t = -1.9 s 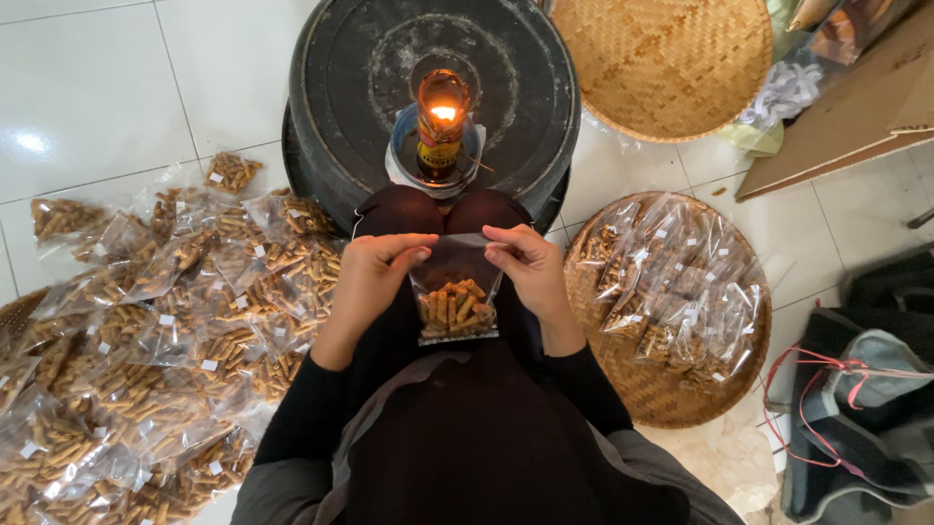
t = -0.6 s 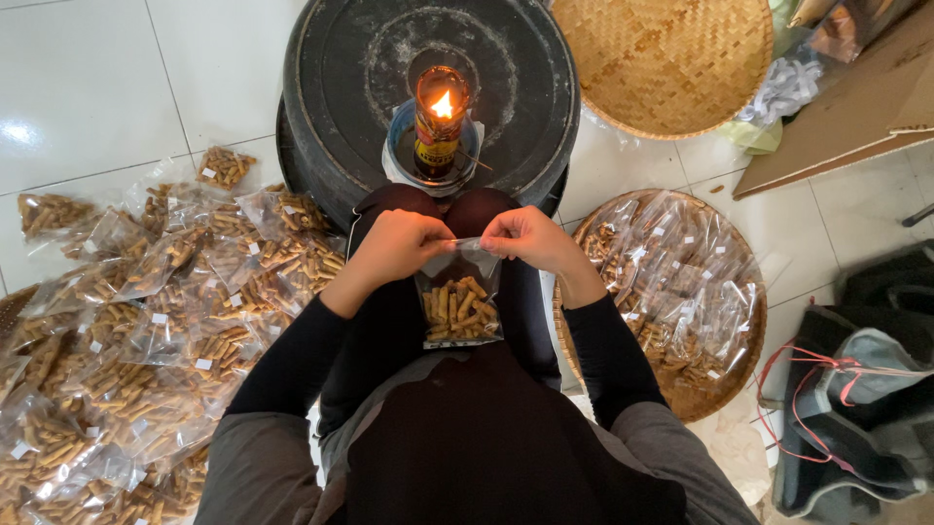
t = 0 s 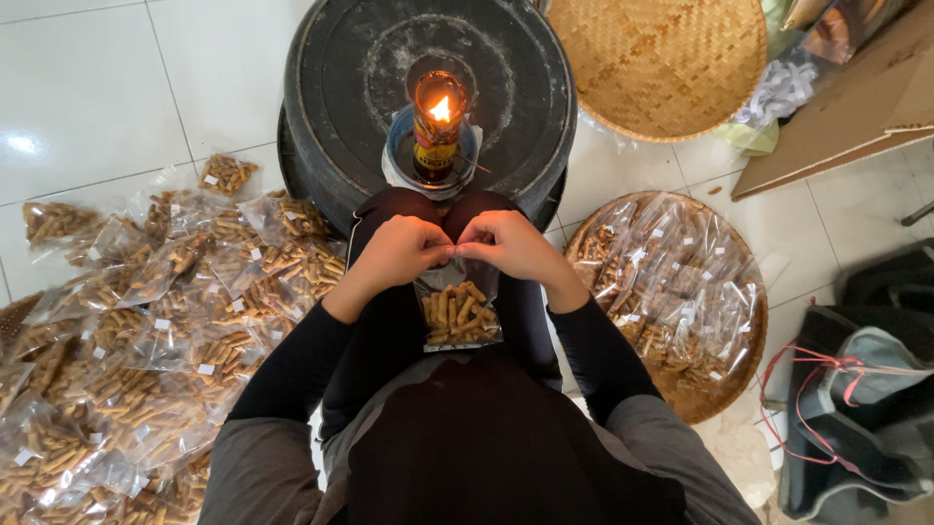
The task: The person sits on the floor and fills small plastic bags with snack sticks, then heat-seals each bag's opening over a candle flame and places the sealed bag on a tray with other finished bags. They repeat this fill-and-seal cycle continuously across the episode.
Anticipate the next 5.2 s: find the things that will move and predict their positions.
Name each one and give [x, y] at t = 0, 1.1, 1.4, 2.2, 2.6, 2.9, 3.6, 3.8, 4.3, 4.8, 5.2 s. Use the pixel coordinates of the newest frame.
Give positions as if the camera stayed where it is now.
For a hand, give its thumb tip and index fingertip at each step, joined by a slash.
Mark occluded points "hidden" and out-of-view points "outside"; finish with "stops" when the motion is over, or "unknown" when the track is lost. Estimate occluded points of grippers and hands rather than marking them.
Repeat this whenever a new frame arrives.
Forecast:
clear plastic bag of snack sticks: [460, 303] [466, 302] [467, 302] [467, 303] [470, 299] [462, 277] [453, 223] [452, 219] [448, 209] [454, 201] [455, 197]
left hand: [453, 253]/[449, 252] [452, 252]/[454, 249] [452, 251]/[455, 247] [417, 256]/[415, 253] [462, 251]/[459, 252] [456, 232]/[454, 238] [435, 164]/[436, 168] [428, 160]/[431, 165] [417, 150]/[420, 156] [421, 144]/[424, 149] [422, 140]/[424, 147]
right hand: [463, 252]/[464, 248] [466, 246]/[468, 250] [467, 245]/[469, 250] [470, 251]/[471, 254] [475, 243]/[477, 246] [494, 223]/[501, 226] [480, 158]/[472, 159] [474, 151]/[465, 152] [469, 139]/[462, 142] [473, 129]/[468, 136] [472, 125]/[467, 131]

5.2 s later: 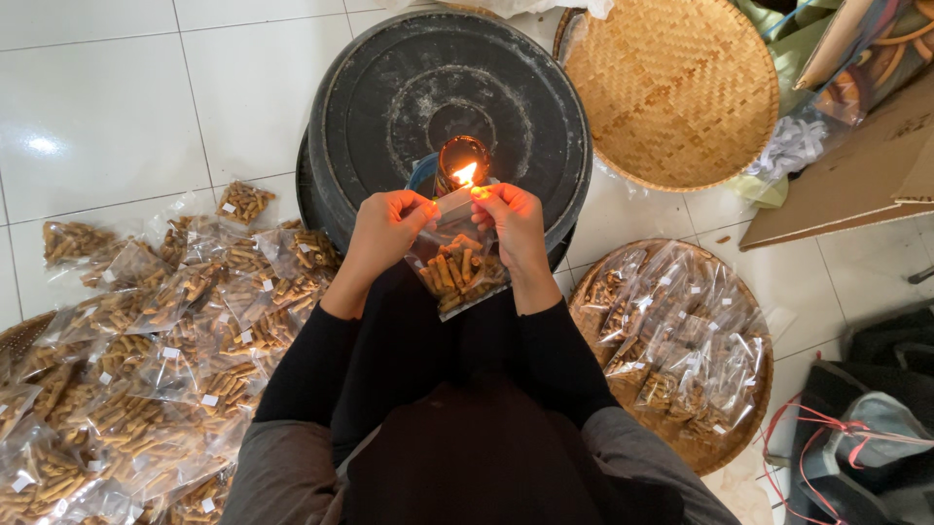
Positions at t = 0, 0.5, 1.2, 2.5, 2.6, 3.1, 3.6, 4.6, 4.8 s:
clear plastic bag of snack sticks: [460, 261] [461, 257] [467, 254] [472, 246] [473, 246] [476, 247] [478, 245] [492, 239] [495, 240]
left hand: [430, 208]/[433, 212] [432, 205]/[435, 212] [433, 202]/[437, 208] [438, 199]/[420, 178] [437, 200]/[420, 180] [436, 199]/[422, 185] [437, 198]/[422, 183] [447, 193]/[430, 182] [453, 191]/[431, 183]
right hand: [480, 192]/[475, 197] [482, 189]/[479, 195] [491, 186]/[486, 189] [501, 179]/[498, 185] [502, 179]/[499, 185] [508, 180]/[505, 187] [513, 179]/[510, 185] [529, 172]/[528, 180] [534, 173]/[532, 179]

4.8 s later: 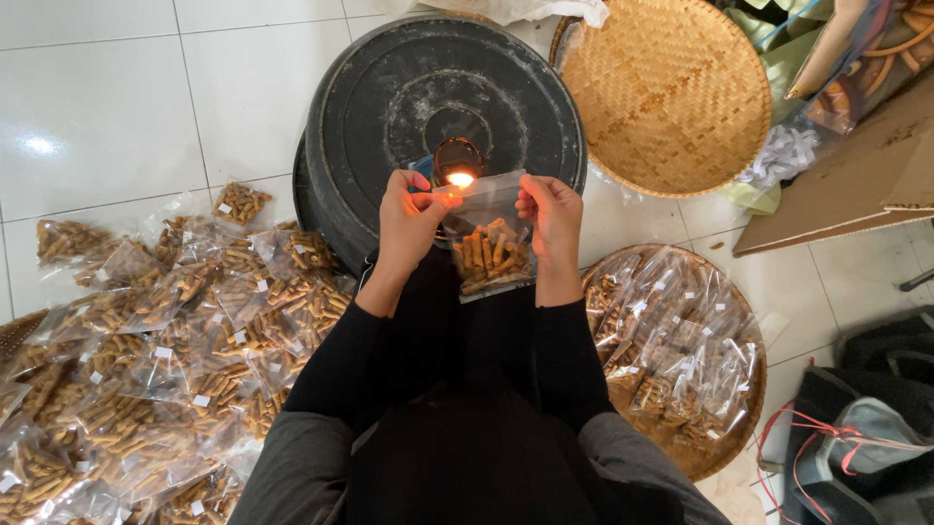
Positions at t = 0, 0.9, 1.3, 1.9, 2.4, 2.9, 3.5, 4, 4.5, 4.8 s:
clear plastic bag of snack sticks: [489, 244] [499, 243] [501, 243] [509, 245] [509, 245] [516, 241] [509, 235] [493, 234] [484, 236] [474, 237]
left hand: [447, 195]/[425, 187] [458, 196]/[430, 193] [463, 195]/[432, 194] [475, 196]/[441, 193] [470, 194]/[440, 193] [477, 193]/[446, 190] [463, 191]/[435, 191] [443, 195]/[415, 196] [427, 200]/[400, 205] [416, 203]/[389, 207]
right hand: [528, 178]/[527, 183] [543, 179]/[540, 185] [546, 181]/[544, 186] [554, 183]/[552, 188] [555, 181]/[552, 185] [561, 178]/[559, 182] [552, 172]/[548, 177] [531, 168]/[530, 174] [517, 167]/[515, 174] [504, 166]/[503, 175]

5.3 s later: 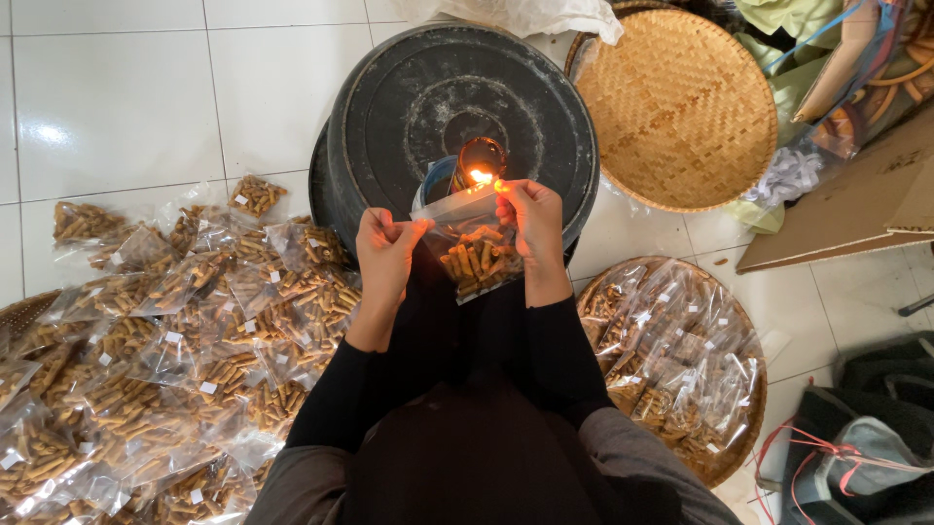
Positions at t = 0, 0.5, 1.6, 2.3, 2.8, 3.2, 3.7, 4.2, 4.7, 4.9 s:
clear plastic bag of snack sticks: [476, 251] [477, 263] [478, 287] [477, 291] [472, 293] [473, 293] [476, 292] [476, 295] [465, 287] [468, 296]
left hand: [419, 221]/[391, 223] [426, 241]/[407, 234] [448, 268]/[428, 243] [446, 270]/[424, 246] [440, 270]/[418, 244] [437, 269]/[410, 241] [437, 271]/[413, 245] [442, 272]/[417, 244] [429, 250]/[412, 222] [450, 256]/[448, 241]
right hand: [504, 184]/[501, 188] [520, 214]/[520, 214] [491, 307]/[495, 248] [507, 304]/[514, 246] [491, 293]/[498, 244] [624, 275]/[618, 268] [554, 272]/[560, 242] [515, 259]/[512, 252] [513, 238]/[494, 237] [497, 245]/[487, 240]

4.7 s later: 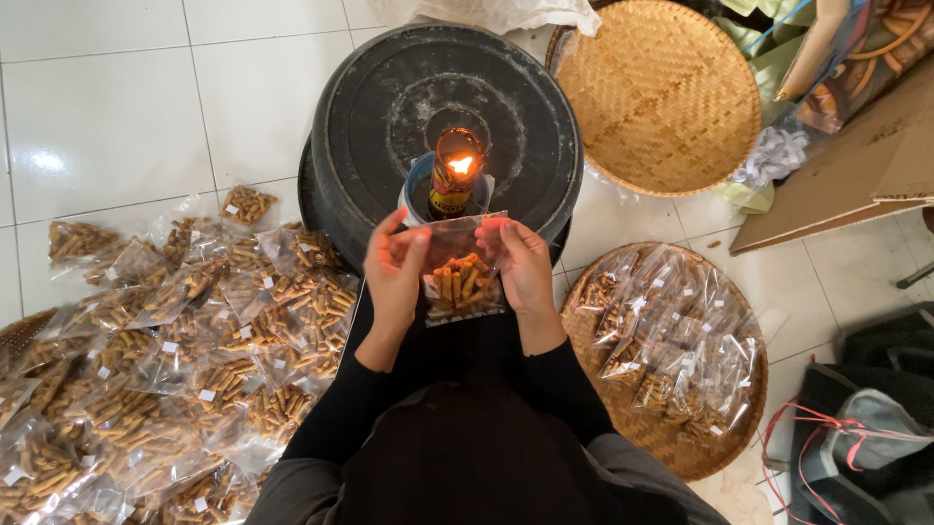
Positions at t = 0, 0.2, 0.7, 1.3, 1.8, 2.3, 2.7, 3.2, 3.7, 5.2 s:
clear plastic bag of snack sticks: [461, 274] [465, 283] [461, 253] [460, 245] [462, 241] [460, 239] [474, 242] [479, 277] [479, 304] hidden
left hand: [423, 237]/[405, 211] [444, 243]/[442, 229] [425, 211]/[429, 208] [421, 191]/[425, 193] [425, 182]/[415, 193] [418, 186]/[410, 196] [448, 200]/[434, 209] [452, 269]/[437, 276] [444, 305]/[420, 310] [204, 309]/[188, 320]
right hand: [507, 223]/[488, 223] [491, 230]/[481, 227] [483, 194]/[477, 198] [484, 178]/[476, 182] [489, 173]/[481, 180] [483, 172]/[476, 180] [514, 189]/[505, 188] [526, 257]/[524, 258] [526, 294]/[542, 282] [607, 311]/[600, 317]

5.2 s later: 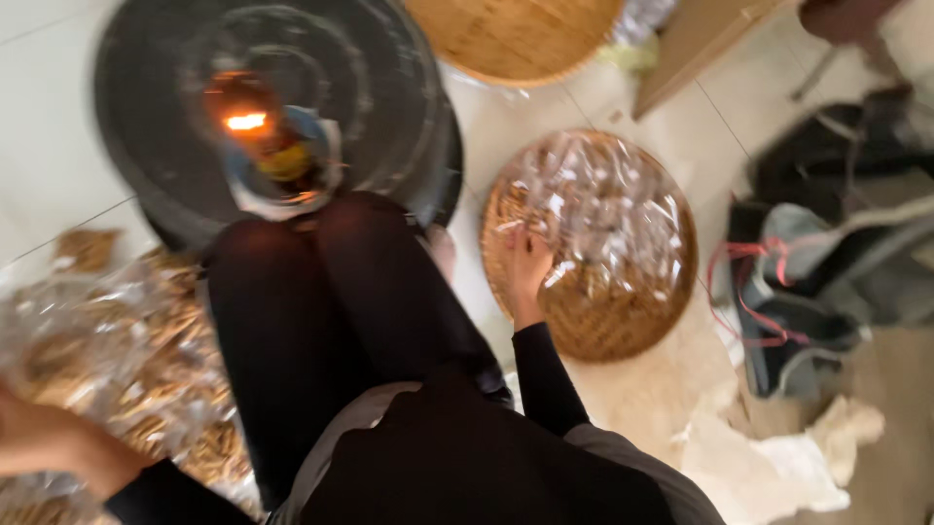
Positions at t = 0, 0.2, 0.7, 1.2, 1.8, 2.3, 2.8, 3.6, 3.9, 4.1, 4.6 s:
clear plastic bag of snack sticks: hidden hidden [636, 260] [596, 225] [471, 178] [459, 162] [429, 159] [440, 182] [434, 176] [434, 173] [441, 165]
right hand: [518, 219]/[514, 228] [555, 255]/[558, 261] [642, 245]/[658, 241] [621, 229]/[630, 231] [525, 159]/[464, 115] [494, 125]/[430, 93] [473, 153]/[458, 105] [462, 116]/[465, 117] [473, 106]/[464, 112] [475, 100]/[470, 105] [487, 110]/[475, 96]

